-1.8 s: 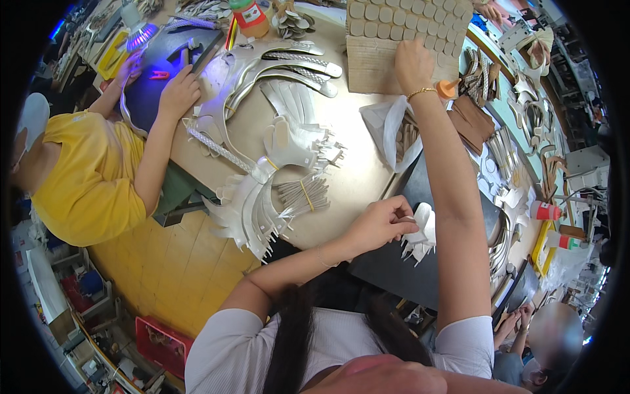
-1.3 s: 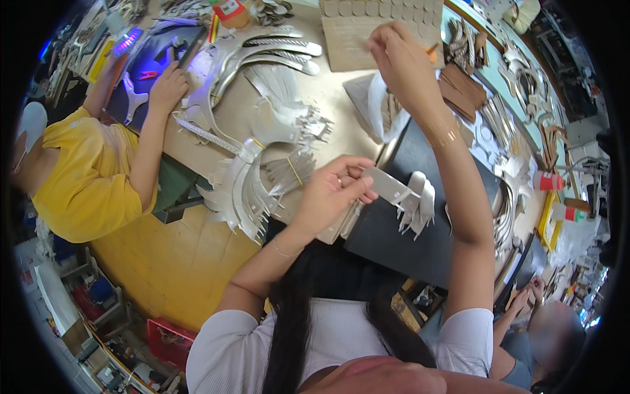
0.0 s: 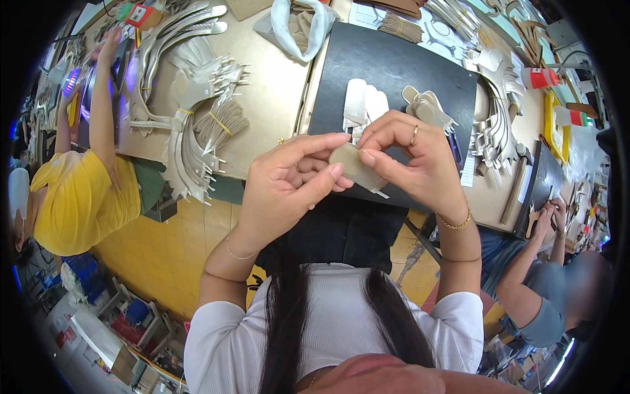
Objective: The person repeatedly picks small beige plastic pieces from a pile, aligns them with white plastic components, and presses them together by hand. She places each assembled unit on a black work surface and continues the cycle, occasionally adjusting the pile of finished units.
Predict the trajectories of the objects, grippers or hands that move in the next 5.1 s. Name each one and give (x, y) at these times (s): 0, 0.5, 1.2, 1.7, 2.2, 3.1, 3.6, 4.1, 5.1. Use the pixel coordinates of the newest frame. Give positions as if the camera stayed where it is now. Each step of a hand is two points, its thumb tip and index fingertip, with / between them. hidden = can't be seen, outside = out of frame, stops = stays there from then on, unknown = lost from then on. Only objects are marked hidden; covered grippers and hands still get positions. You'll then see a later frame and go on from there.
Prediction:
white and grey strap piece: (364, 174) (358, 169) (366, 174) (366, 175) (371, 162) (384, 147) (429, 125) (433, 112) (433, 112)
small beige oval pad: (345, 159) (340, 155) (348, 159) (350, 159) (355, 145) (378, 132) (427, 113) (428, 100) (428, 100)
white and grey strap piece: hidden hidden hidden hidden hidden hidden (352, 99) (351, 111) (333, 122)
left hand: (336, 168)/(342, 133) (329, 163)/(333, 128) (333, 165)/(325, 119) (332, 166)/(320, 119) (356, 167)/(349, 141) (362, 158)/(353, 146) (355, 106)/(343, 71) (359, 107)/(348, 98) (333, 111)/(335, 107)
right hand: (364, 154)/(368, 150) (366, 143)/(371, 137) (358, 164)/(367, 162) (359, 165)/(370, 163) (365, 149)/(372, 151) (390, 145)/(392, 114) (432, 125)/(437, 111) (428, 88)/(437, 79) outside

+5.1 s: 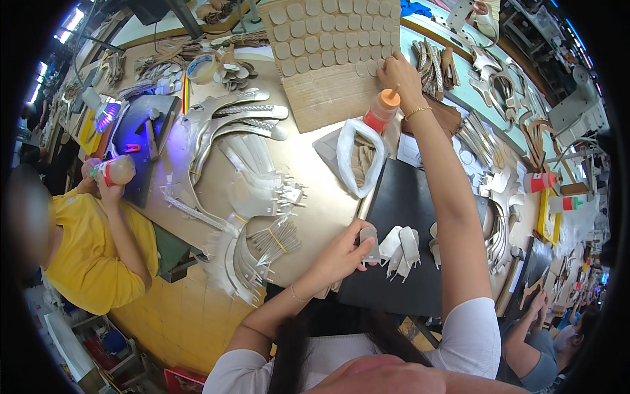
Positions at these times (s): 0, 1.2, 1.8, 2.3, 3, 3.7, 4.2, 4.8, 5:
white and grey strap piece: (369, 245) (370, 254) (377, 277) (395, 299) (393, 301) (396, 304) (402, 305) (437, 270) (452, 252)
small beige oval pad: (382, 67) (401, 232) (410, 261) (391, 292) (389, 293) (391, 295) (394, 294) (436, 260) (451, 243)
left hand: (373, 239)/(373, 233) (366, 254)/(369, 241) (367, 276)/(367, 249) (379, 298)/(388, 269) (378, 303)/(384, 274) (384, 297)/(389, 276) (385, 296)/(380, 260) (391, 263)/(389, 232) (401, 241)/(398, 215)
right hand: (380, 69)/(388, 69) (413, 225)/(403, 226) (418, 258)/(409, 256) (400, 290)/(400, 287) (397, 292)/(399, 289) (397, 295)/(403, 292) (405, 292)/(400, 285) (438, 263)/(442, 256) (454, 242)/(464, 231)

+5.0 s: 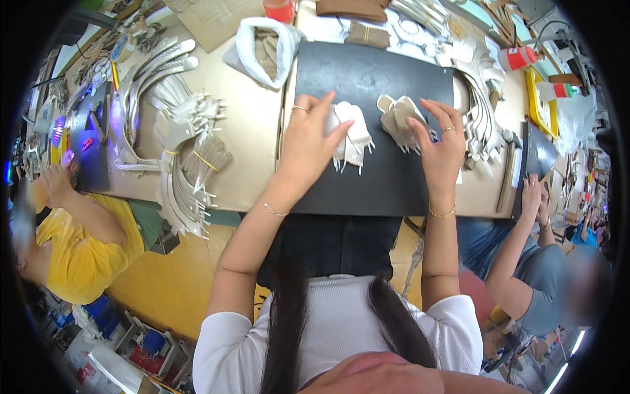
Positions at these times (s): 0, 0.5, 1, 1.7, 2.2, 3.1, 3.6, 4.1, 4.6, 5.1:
white and grey strap piece: hidden (346, 129) (348, 123) (303, 125) (334, 183) (342, 195) (342, 189) (360, 191) (413, 119) (413, 119)
small beige oval pad: hidden hidden outside (319, 14) (317, 176) (327, 190) (326, 189) (341, 187) (407, 109) (407, 109)
left hand: (346, 127)/(333, 97) (356, 121)/(341, 120) (336, 115)/(330, 121) (288, 135)/(286, 107) (310, 190)/(316, 149) (321, 196)/(324, 161) (318, 192)/(302, 141) (336, 191)/(318, 137) (333, 128)/(324, 99) (341, 126)/(333, 124)
right hand: (413, 115)/(423, 99) outside outside (342, 15)/(337, 19) (340, 173)/(342, 168) (351, 186)/(353, 182) (366, 176)/(378, 153) (351, 188)/(354, 176) (414, 89)/(426, 71) outside

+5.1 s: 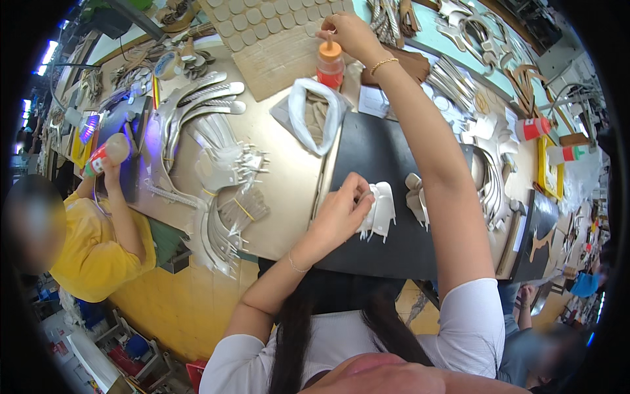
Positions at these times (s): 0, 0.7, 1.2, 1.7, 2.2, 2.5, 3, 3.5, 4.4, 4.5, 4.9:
white and grey strap piece: (366, 205) (368, 208) (370, 205) (361, 197) (374, 253) (379, 273) (384, 287) stops
small beige oval pad: hidden (314, 26) (314, 18) (361, 11) (363, 244) (370, 262) (377, 275) (381, 273) stops
left hand: (372, 198)/(365, 194) (368, 194)/(364, 193) (365, 193)/(362, 190) (343, 191)/(345, 176) (352, 246)/(359, 219) (356, 266)/(366, 242) (361, 281)/(372, 256) (364, 279)/(374, 253) (377, 282)/(378, 256) stops
right hand: (317, 34)/(327, 28) (313, 32)/(318, 27) (314, 30)/(320, 28) (359, 16)/(361, 21) (379, 248)/(381, 244) (384, 264)/(387, 260) (390, 277)/(396, 273) (392, 275)/(400, 272) (391, 276)/(403, 274) stops

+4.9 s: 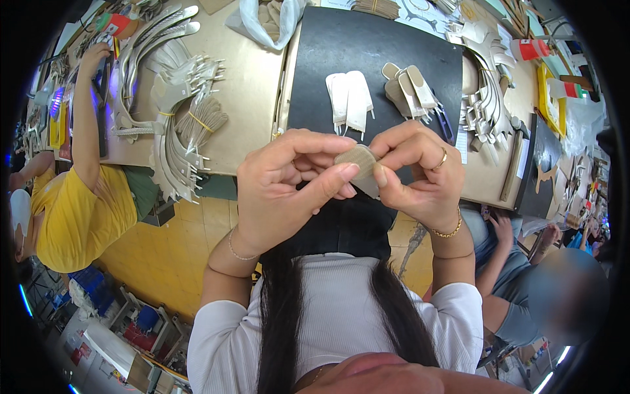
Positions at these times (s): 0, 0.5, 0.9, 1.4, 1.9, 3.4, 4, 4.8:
white and grey strap piece: (365, 179) (363, 174) (395, 124) (423, 89) stops
small beige oval pad: (355, 163) (353, 156) (390, 109) (417, 76) stops
white and grey strap piece: hidden hidden hidden (350, 97) (350, 122) (345, 152) (360, 171) (355, 167)
small beige oval pad: hidden hidden hidden hidden outside (343, 143) (354, 154) (348, 151)
left hand: (348, 171)/(344, 139) (343, 164)/(324, 117) (357, 125)/(345, 82) (361, 112)/(357, 99) (351, 108)/(340, 115) (331, 129)/(325, 95) (340, 166)/(337, 106) (336, 154)/(318, 99)
right hand: (370, 170)/(386, 167) (363, 169)/(367, 155) (398, 119)/(402, 111) outside outside (361, 141)/(361, 145) (370, 155)/(372, 150) (365, 154)/(371, 149)

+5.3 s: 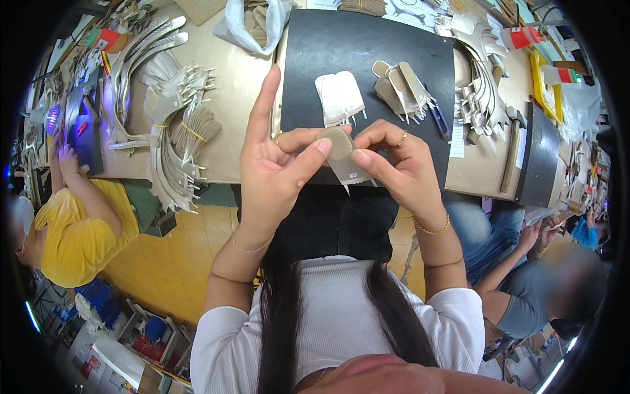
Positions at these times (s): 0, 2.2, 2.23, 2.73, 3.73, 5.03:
white and grey strap piece: (345, 164) hidden hidden hidden (410, 76) (410, 76)
small beige oval pad: (336, 144) hidden hidden hidden (407, 65) (407, 65)
white and grey strap piece: hidden (334, 115) (333, 115) (303, 87) (339, 147) (340, 153)
small beige oval pad: hidden outside outside outside (328, 125) (326, 127)
left hand: (326, 143)/(276, 76) (332, 100)/(326, 103) (332, 100)/(326, 102) (294, 77)/(297, 70) (317, 141)/(321, 103) (322, 137)/(292, 85)
right hand: (352, 156)/(356, 149) outside outside outside (351, 132)/(350, 130) (341, 132)/(337, 120)

